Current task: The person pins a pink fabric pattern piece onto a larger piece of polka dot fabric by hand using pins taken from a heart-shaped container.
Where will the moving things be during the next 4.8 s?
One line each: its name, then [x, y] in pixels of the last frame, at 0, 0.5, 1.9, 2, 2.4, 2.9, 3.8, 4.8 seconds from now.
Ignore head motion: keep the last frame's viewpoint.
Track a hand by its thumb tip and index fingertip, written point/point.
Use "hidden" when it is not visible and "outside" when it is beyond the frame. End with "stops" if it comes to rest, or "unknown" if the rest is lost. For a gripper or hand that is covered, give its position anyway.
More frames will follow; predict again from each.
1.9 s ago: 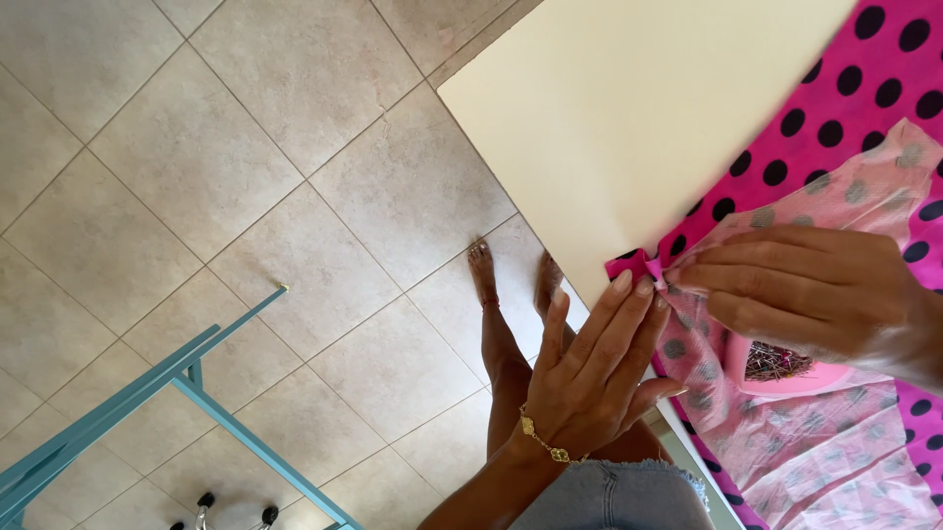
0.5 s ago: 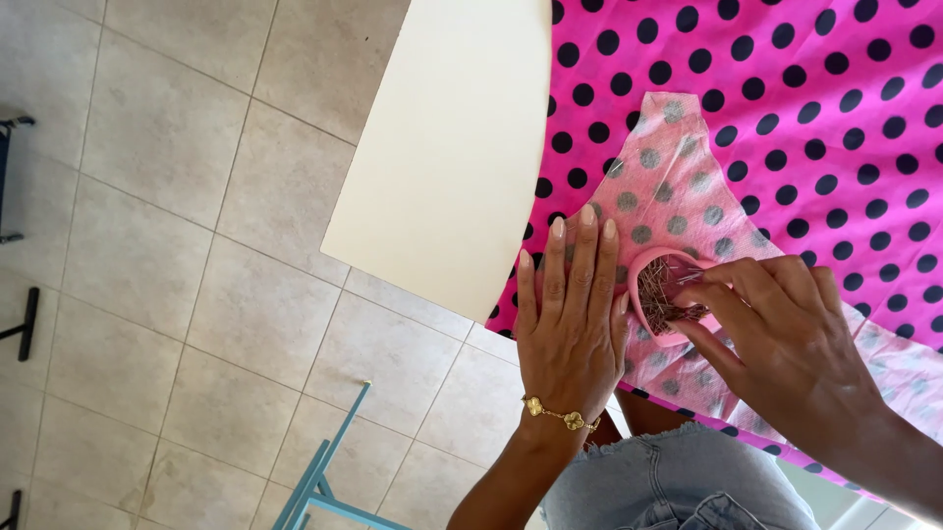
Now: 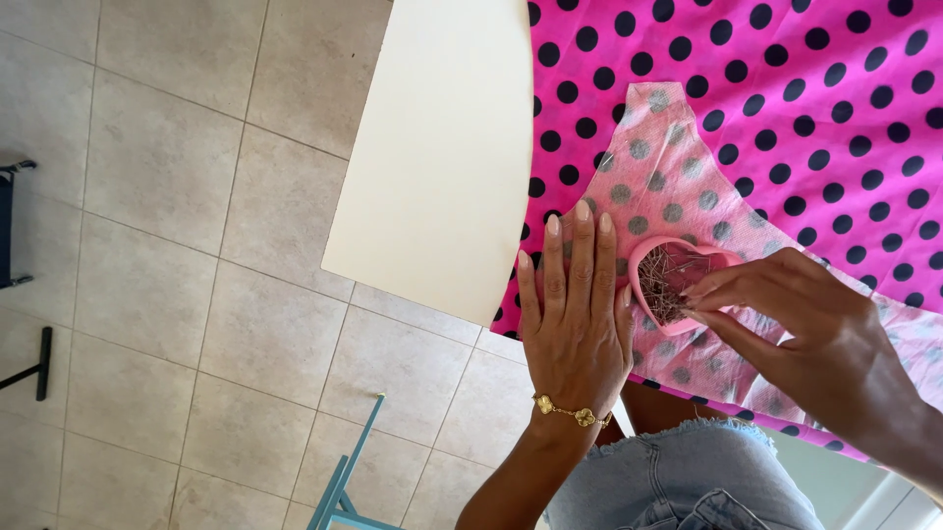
translucent pink fabric pattern piece: [700, 243] [700, 243] [700, 243] [700, 243] [700, 243] [700, 243] [763, 284] [759, 297]
metal sewing pin: [682, 305] [822, 297] [768, 234] [768, 242] [743, 223] [746, 222] [751, 218] [740, 231]
left hand: [626, 281]/[605, 220] [605, 291]/[603, 229] [639, 219]/[715, 183] [632, 224]/[708, 184] [667, 207]/[741, 213] [706, 196]/[759, 200] [704, 200]/[750, 200] [703, 206]/[737, 219]
right hand: [698, 326]/[700, 299] [857, 311]/[863, 293] [769, 254]/[795, 238] [770, 259]/[795, 245] [740, 252]/[758, 233] [780, 251]/[765, 247] [773, 232]/[768, 224] [739, 249]/[763, 224]

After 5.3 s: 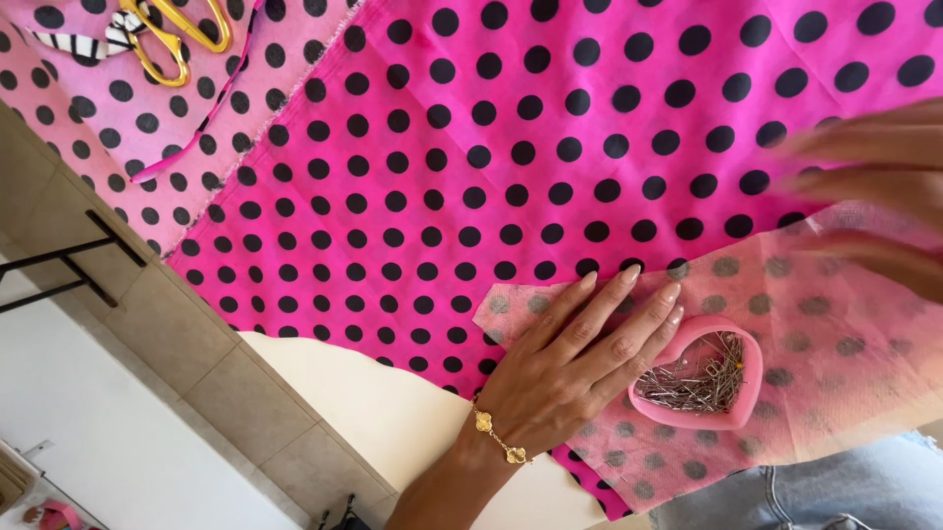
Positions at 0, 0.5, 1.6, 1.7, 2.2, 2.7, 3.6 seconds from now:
translucent pink fabric pattern piece: [788, 339] [788, 339] [788, 339] [788, 339] [788, 339] outside hidden
left hand: [636, 344]/[680, 312] [638, 343]/[667, 320] outside outside outside outside outside

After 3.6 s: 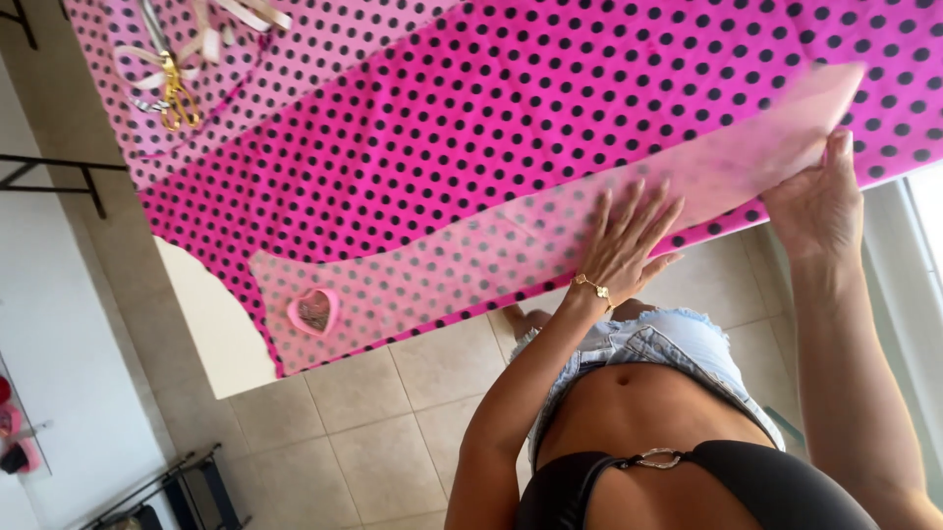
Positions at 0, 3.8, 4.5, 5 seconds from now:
translucent pink fabric pattern piece: [553, 236] hidden [362, 300] [362, 300]
left hand: [678, 257]/[675, 199] [448, 326]/[413, 308] [407, 355]/[401, 332] [413, 336]/[393, 340]

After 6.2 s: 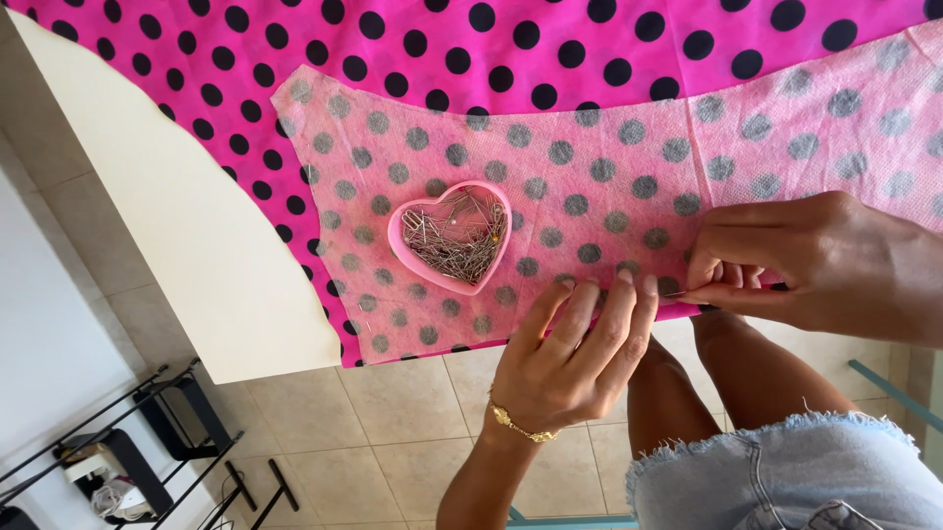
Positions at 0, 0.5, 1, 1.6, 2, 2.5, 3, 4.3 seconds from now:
translucent pink fabric pattern piece: [641, 199] [641, 199] [634, 207] [627, 209] [620, 210] stops
metal sewing pin: [673, 296] [673, 299] [671, 306] [666, 304] [653, 304] [677, 301] stops
left hand: [642, 310]/[655, 285] [655, 308]/[657, 298] [660, 304]/[664, 301] [648, 302]/[647, 307] [645, 314]/[640, 322] [519, 351]/[537, 319] [482, 377]/[488, 334] [576, 430]/[569, 429]
right hand: [687, 299]/[703, 292] [678, 302]/[700, 293] [684, 317]/[682, 302] [690, 310]/[688, 295] [689, 308]/[660, 280] [711, 317]/[691, 290] [519, 250]/[487, 207] [578, 453]/[575, 446]

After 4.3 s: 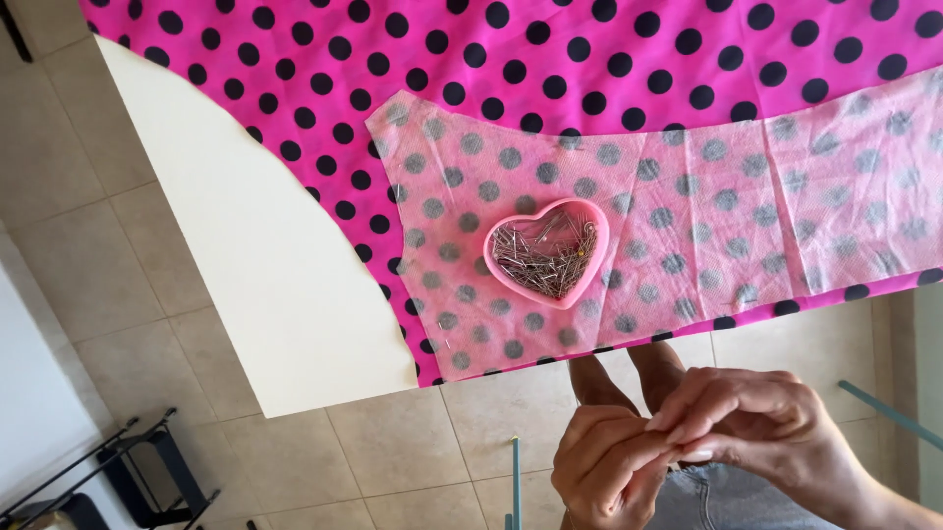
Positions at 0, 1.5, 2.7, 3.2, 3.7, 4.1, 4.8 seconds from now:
metal sewing pin: [672, 448] [597, 338] hidden hidden hidden hidden hidden
left hand: [681, 430]/[673, 429] [577, 386]/[580, 343] [546, 409]/[550, 368] [527, 299]/[465, 238] [522, 312]/[467, 256] [513, 323]/[445, 268] [526, 343]/[455, 280]
right hand: [685, 452]/[681, 447] [614, 345]/[630, 337] unknown

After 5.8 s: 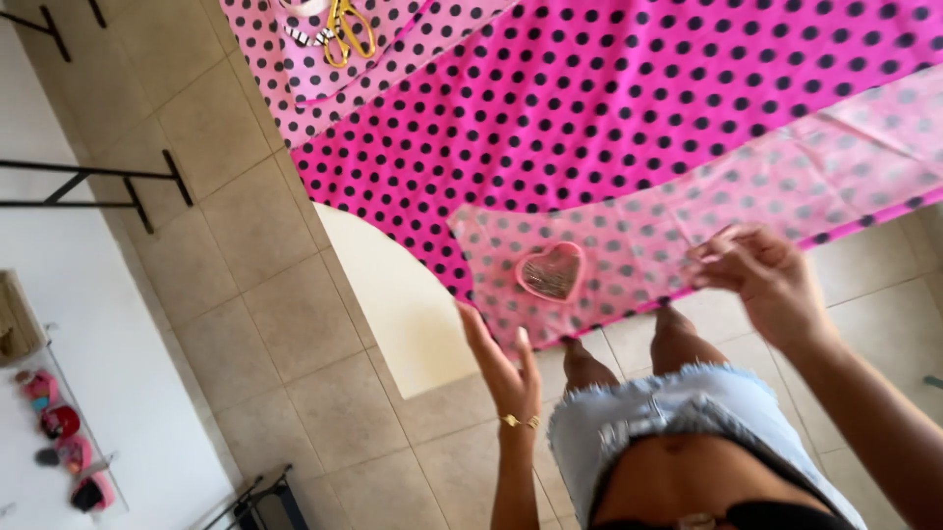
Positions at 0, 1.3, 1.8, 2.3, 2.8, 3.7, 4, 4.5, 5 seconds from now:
translucent pink fabric pattern piece: [707, 221] [707, 221] [707, 221] [707, 221] [707, 221] [714, 193] [724, 185] stops
metal sewing pin: [690, 262] hidden hidden [834, 216] [839, 223] [824, 215] [832, 209] [848, 207] [858, 207]
left hand: [520, 332]/[467, 312] [702, 255]/[723, 218] [803, 270]/[820, 214] [828, 266]/[849, 216] [807, 272]/[836, 225] [808, 245]/[834, 215] [835, 232]/[855, 220] [850, 225]/[846, 221] [859, 219]/[855, 218]
right hand: [728, 249]/[717, 244] [919, 186]/[930, 180] outside [861, 216]/[845, 212] [860, 223]/[848, 220] [861, 218]/[839, 214] [858, 216]/[838, 204] [871, 212]/[869, 214] [887, 209]/[880, 216]

